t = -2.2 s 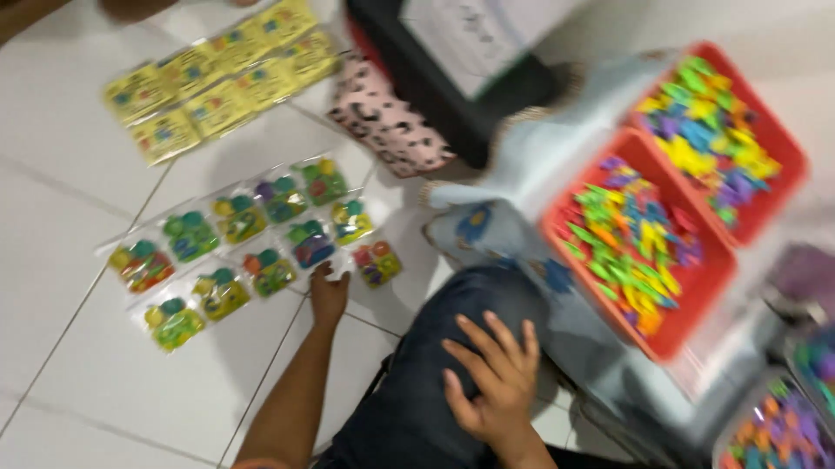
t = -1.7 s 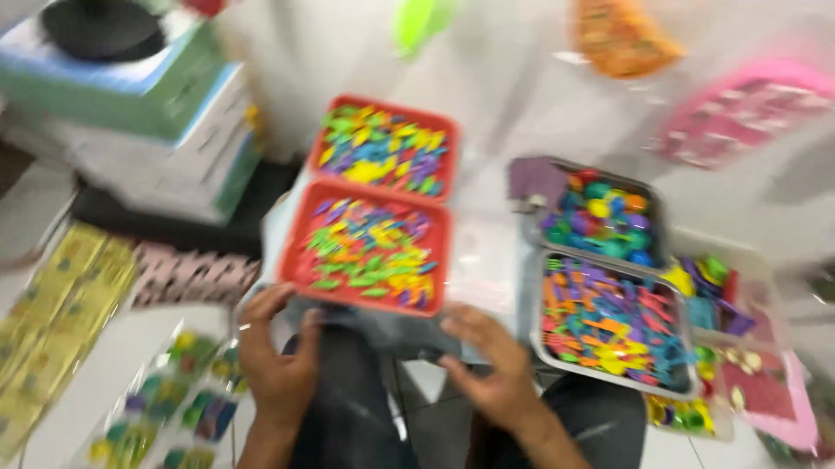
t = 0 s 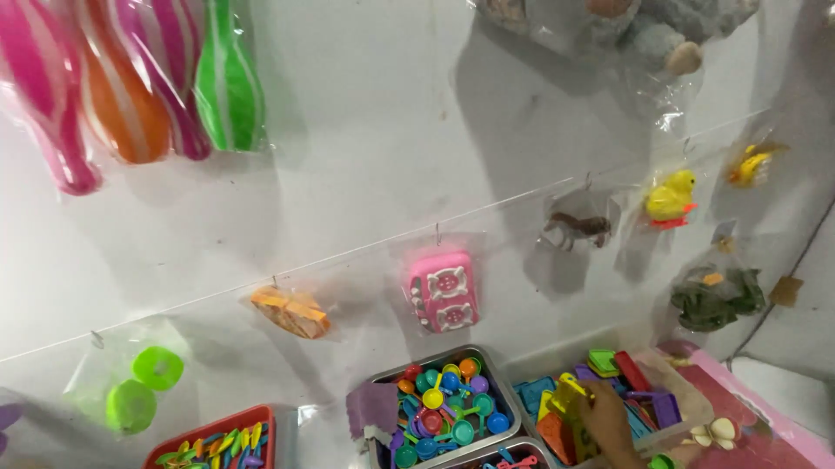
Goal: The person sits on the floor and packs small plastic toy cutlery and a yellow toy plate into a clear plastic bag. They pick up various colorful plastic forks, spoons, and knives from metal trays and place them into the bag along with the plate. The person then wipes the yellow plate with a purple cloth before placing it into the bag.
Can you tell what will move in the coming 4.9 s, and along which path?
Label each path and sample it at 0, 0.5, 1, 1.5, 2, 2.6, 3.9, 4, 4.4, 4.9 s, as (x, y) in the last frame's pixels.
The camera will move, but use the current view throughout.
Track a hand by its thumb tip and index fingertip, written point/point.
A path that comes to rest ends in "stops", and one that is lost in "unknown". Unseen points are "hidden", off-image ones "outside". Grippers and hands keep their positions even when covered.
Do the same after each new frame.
yellow toy stove plate: (568, 395) (524, 451) outside outside outside outside hidden hidden outside outside
purple cloth: (373, 409) (373, 409) (373, 409) (373, 409) (362, 376) (367, 437) outside outside outside outside

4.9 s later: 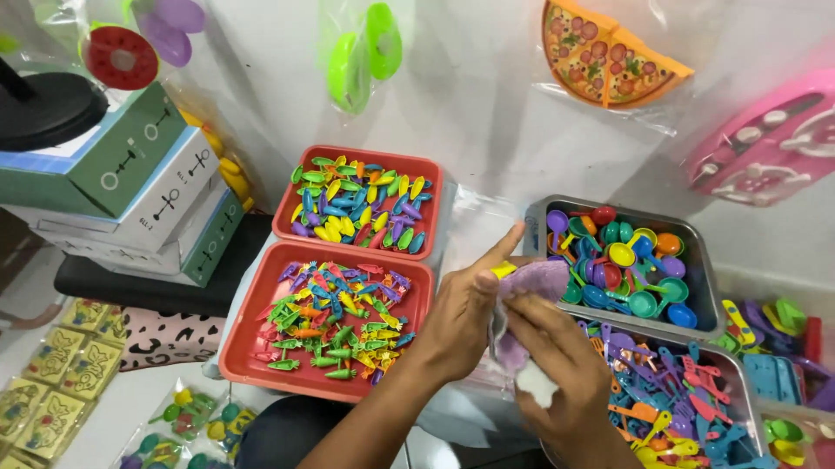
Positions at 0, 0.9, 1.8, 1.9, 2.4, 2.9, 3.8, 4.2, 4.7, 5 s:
yellow toy stove plate: (502, 275) (485, 275) (460, 279) (462, 279) (457, 289) (460, 271) (477, 302) (472, 293) (484, 280) (530, 302)
purple cloth: (527, 317) (503, 329) (485, 340) (483, 338) (494, 333) (462, 337) (503, 320) (494, 329) (508, 331) (568, 317)
left hand: (485, 276)/(521, 229) (448, 248)/(515, 236) (409, 239)/(490, 225) (413, 241)/(494, 227) (402, 228)/(476, 222) (387, 244)/(484, 227) (461, 239)/(506, 239) (466, 245)/(504, 227) (465, 243)/(483, 239) (519, 276)/(547, 295)
right hand: (509, 381)/(504, 316) (516, 356)/(503, 311) (501, 377)/(491, 322) (493, 366)/(488, 312) (506, 354)/(495, 314) (465, 372)/(458, 322) (513, 339)/(506, 300) (500, 336)/(497, 307) (519, 334)/(525, 310) (581, 310)/(593, 282)

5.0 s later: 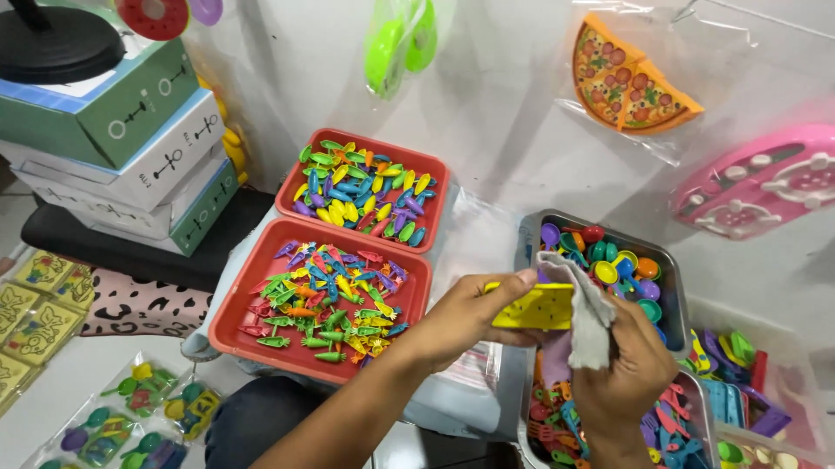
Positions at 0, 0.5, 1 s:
yellow toy stove plate: (532, 306) (509, 320) (515, 271)
purple cloth: (577, 319) (550, 304) (541, 303)
left hand: (528, 279)/(546, 302) (508, 281)/(535, 292) (532, 288)/(546, 267)
right hand: (579, 317)/(594, 293) (532, 328)/(547, 295) (529, 369)/(523, 309)

